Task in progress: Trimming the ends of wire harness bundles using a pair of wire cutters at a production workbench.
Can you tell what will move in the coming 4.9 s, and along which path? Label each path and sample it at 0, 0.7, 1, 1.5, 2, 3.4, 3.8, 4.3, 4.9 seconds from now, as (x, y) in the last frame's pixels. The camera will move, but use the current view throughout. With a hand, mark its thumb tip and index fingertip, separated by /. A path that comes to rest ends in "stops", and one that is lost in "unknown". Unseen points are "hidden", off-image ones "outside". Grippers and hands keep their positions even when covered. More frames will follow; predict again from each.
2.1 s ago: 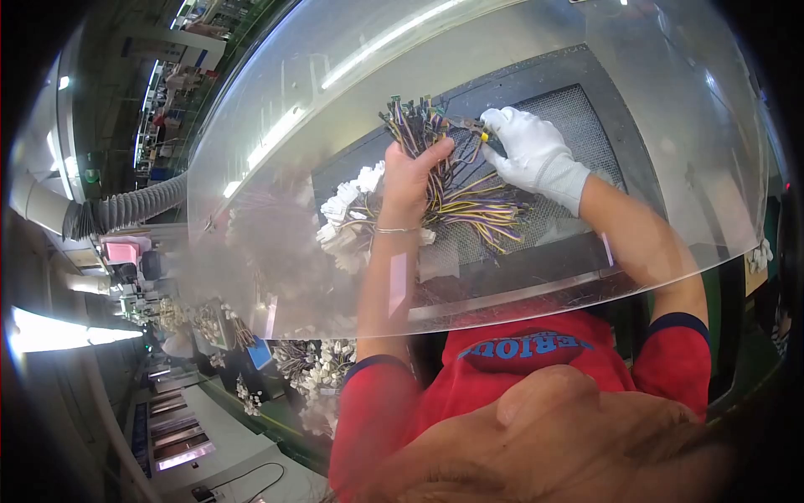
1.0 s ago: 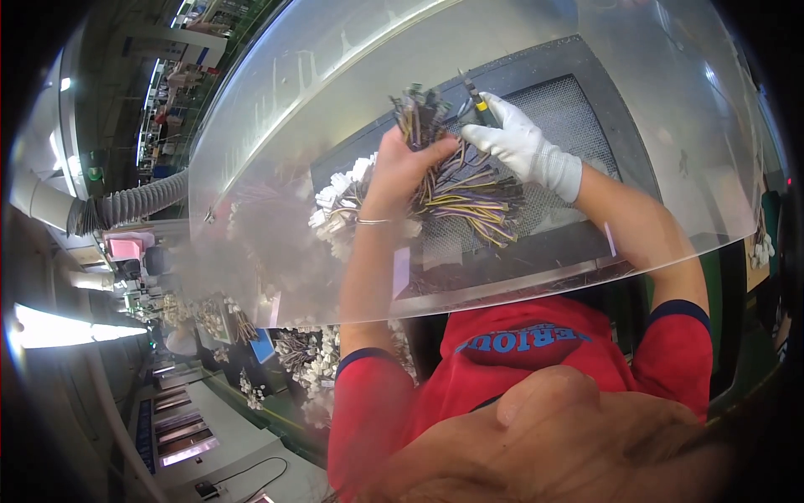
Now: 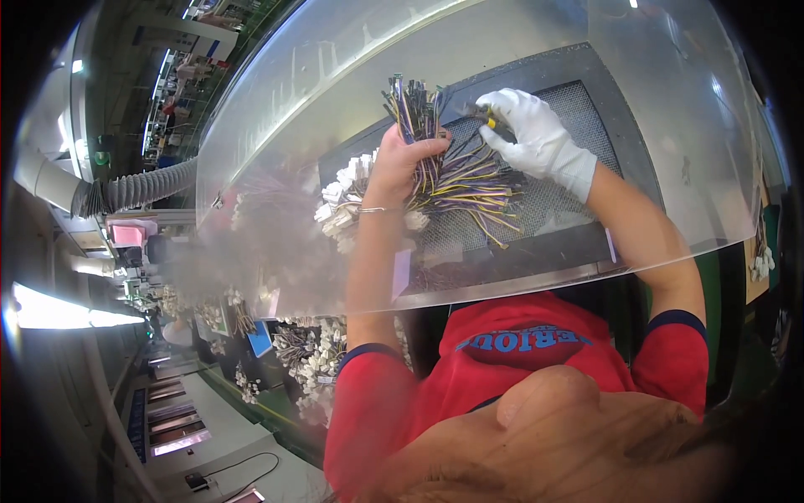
bundle of multicolored wire harnesses with white connectors: (425, 176) (428, 177) (428, 177) (426, 178) (426, 176) (429, 176) (431, 175) (442, 176) (442, 179)
yellow-handled wire cutters: (487, 119) (478, 135) (483, 137) (483, 133) (480, 134) (479, 140) (490, 112) (499, 95) (498, 94)
left hand: (444, 144)/(435, 127) (448, 141)/(438, 128) (451, 139)/(440, 125) (443, 137)/(433, 128) (438, 135)/(427, 123) (440, 133)/(434, 121) (437, 123)/(430, 118) (455, 136)/(452, 129) (459, 131)/(453, 127)
right hand: (489, 128)/(487, 104) (495, 142)/(490, 125) (500, 147)/(498, 128) (496, 140)/(496, 120) (496, 142)/(495, 125) (494, 152)/(494, 134) (495, 123)/(501, 104) (486, 110)/(488, 93) (484, 116)/(482, 104)

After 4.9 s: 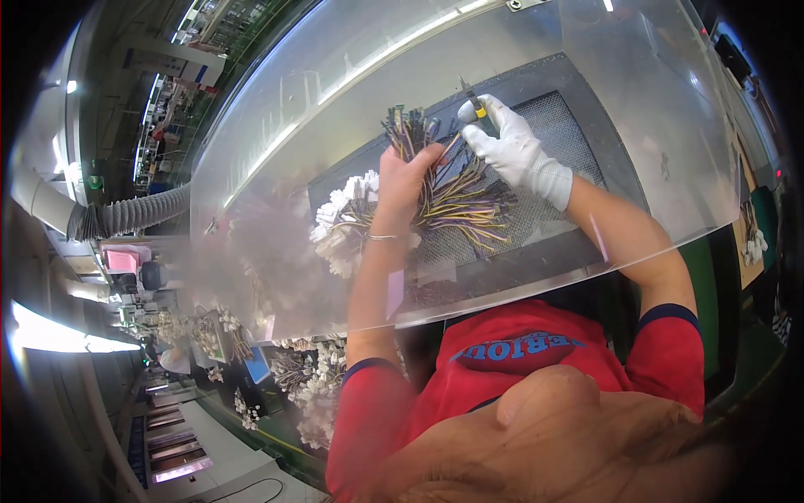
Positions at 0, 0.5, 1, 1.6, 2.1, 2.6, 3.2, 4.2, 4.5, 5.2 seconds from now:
yellow-handled wire cutters: (479, 109) (475, 112) (464, 141) (465, 142) (478, 118) (462, 127) (470, 135) stops
left hand: (443, 148)/(437, 145) (437, 147)/(428, 140) (428, 144)/(420, 135) (430, 144)/(420, 136) (442, 152)/(428, 138) (453, 161)/(443, 140) (436, 149)/(426, 140) (431, 146)/(421, 137) stops
right hand: (466, 132)/(463, 121) (466, 132)/(468, 116) (471, 153)/(476, 135) (473, 155)/(477, 139) (474, 127)/(475, 109) (459, 147)/(455, 130) (477, 146)/(472, 120) (483, 155)/(482, 137) (482, 140)/(479, 124) (481, 145)/(479, 130)

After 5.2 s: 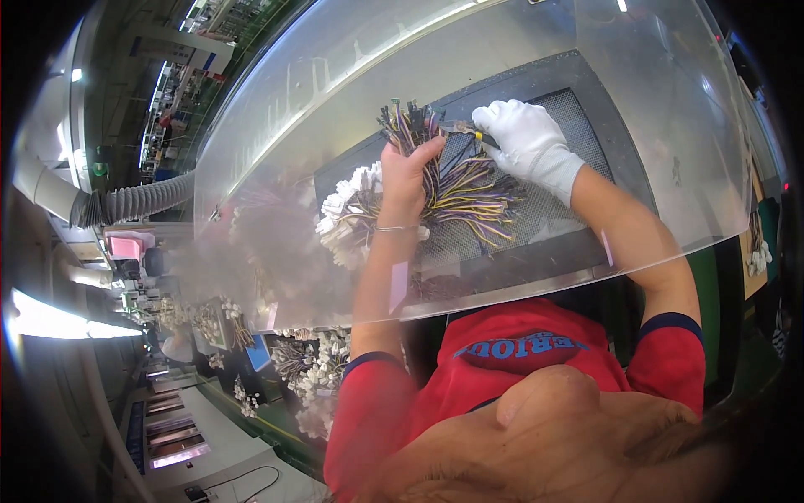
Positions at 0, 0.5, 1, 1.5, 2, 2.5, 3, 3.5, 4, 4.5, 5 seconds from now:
yellow-handled wire cutters: (475, 133) (476, 134) (476, 128) (472, 129) (483, 103) (483, 109) (492, 104) (482, 126) (478, 130) (476, 129) (487, 112)
left hand: (442, 142)/(428, 125) (444, 143)/(429, 124) (442, 142)/(430, 122) (446, 147)/(435, 129) (448, 146)/(438, 129) (457, 147)/(447, 130) (465, 148)/(455, 136) (439, 132)/(434, 127) (446, 137)/(438, 125) (444, 138)/(437, 125) (449, 143)/(445, 127)
right hand: (490, 140)/(489, 125) (491, 148)/(489, 127) (483, 142)/(488, 122) (479, 143)/(483, 124) (470, 124)/(474, 108) (464, 127)/(464, 118) (473, 119)/(469, 115) (479, 135)/(484, 116) (482, 140)/(488, 122) (481, 141)/(486, 128) (472, 131)/(470, 124)

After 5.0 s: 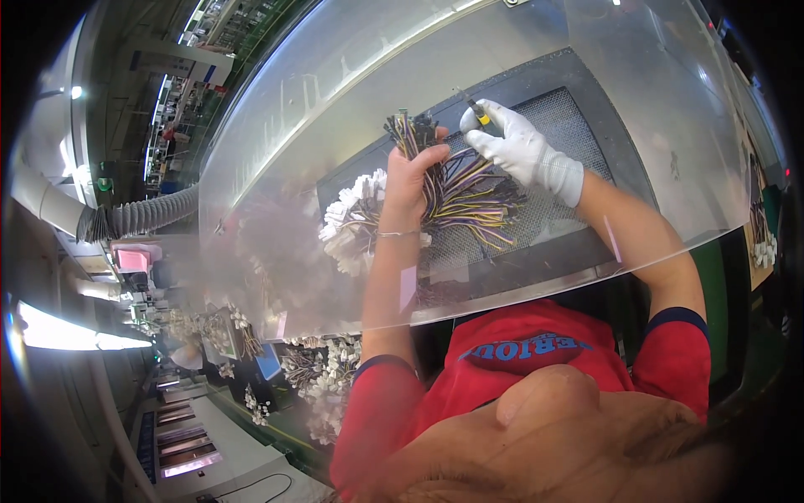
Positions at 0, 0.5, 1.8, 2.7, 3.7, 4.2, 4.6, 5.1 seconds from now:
yellow-handled wire cutters: (482, 116) (481, 111) (487, 109) (476, 141) (484, 108) (478, 132) stops
left hand: (446, 148)/(442, 133) (447, 150)/(449, 136) (444, 140)/(436, 135) (441, 141)/(428, 132) (457, 148)/(448, 137) (433, 137)/(426, 133) (438, 140)/(429, 131) (443, 143)/(432, 131)
right hand: (468, 135)/(467, 128) (466, 132)/(465, 119) (480, 122)/(479, 101) (485, 150)/(486, 135) (468, 129)/(467, 119) (476, 141)/(479, 119) (480, 145)/(485, 129) (484, 143)/(487, 128)

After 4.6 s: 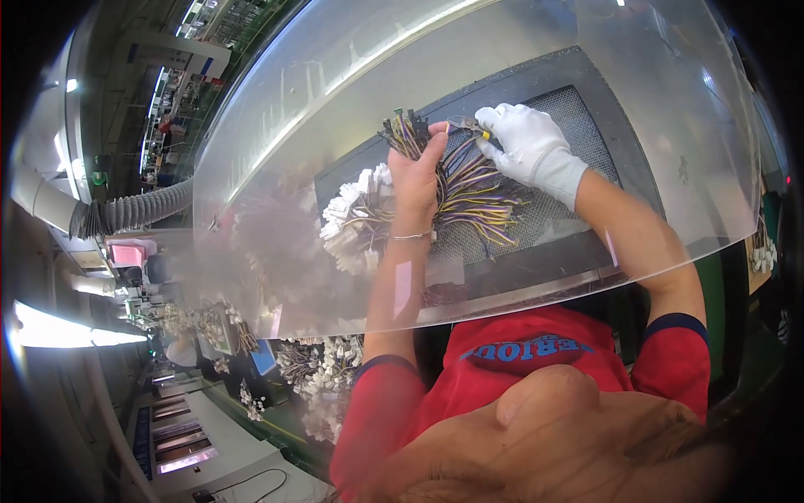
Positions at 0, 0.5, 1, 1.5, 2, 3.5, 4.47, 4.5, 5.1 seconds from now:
yellow-handled wire cutters: (482, 132) (486, 130) (490, 132) (490, 132) (483, 142) (480, 142) (480, 142) (480, 142) (493, 117)

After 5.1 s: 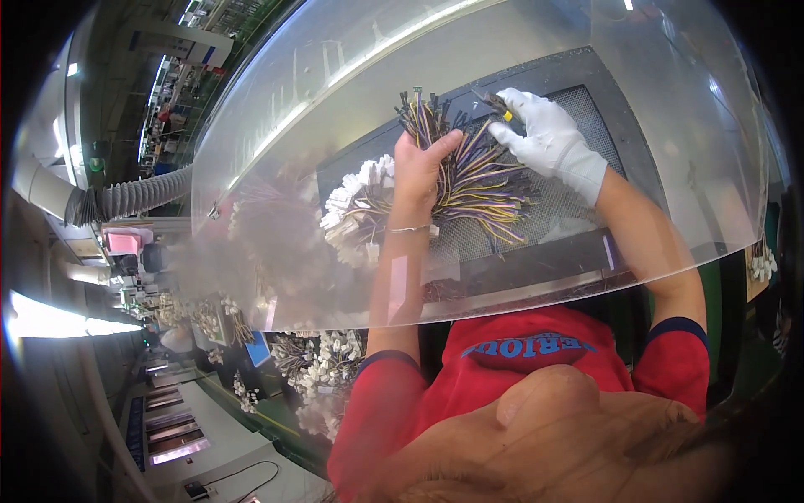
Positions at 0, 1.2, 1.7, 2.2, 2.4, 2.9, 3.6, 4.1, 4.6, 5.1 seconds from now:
yellow-handled wire cutters: (504, 111) (492, 135) (492, 135) (504, 121) (499, 129) (495, 133) stops
right hand: (497, 125)/(504, 104) (504, 142)/(500, 124) (503, 144)/(500, 124) (508, 132)/(506, 117) (504, 135)/(503, 119) (503, 142)/(503, 124) stops

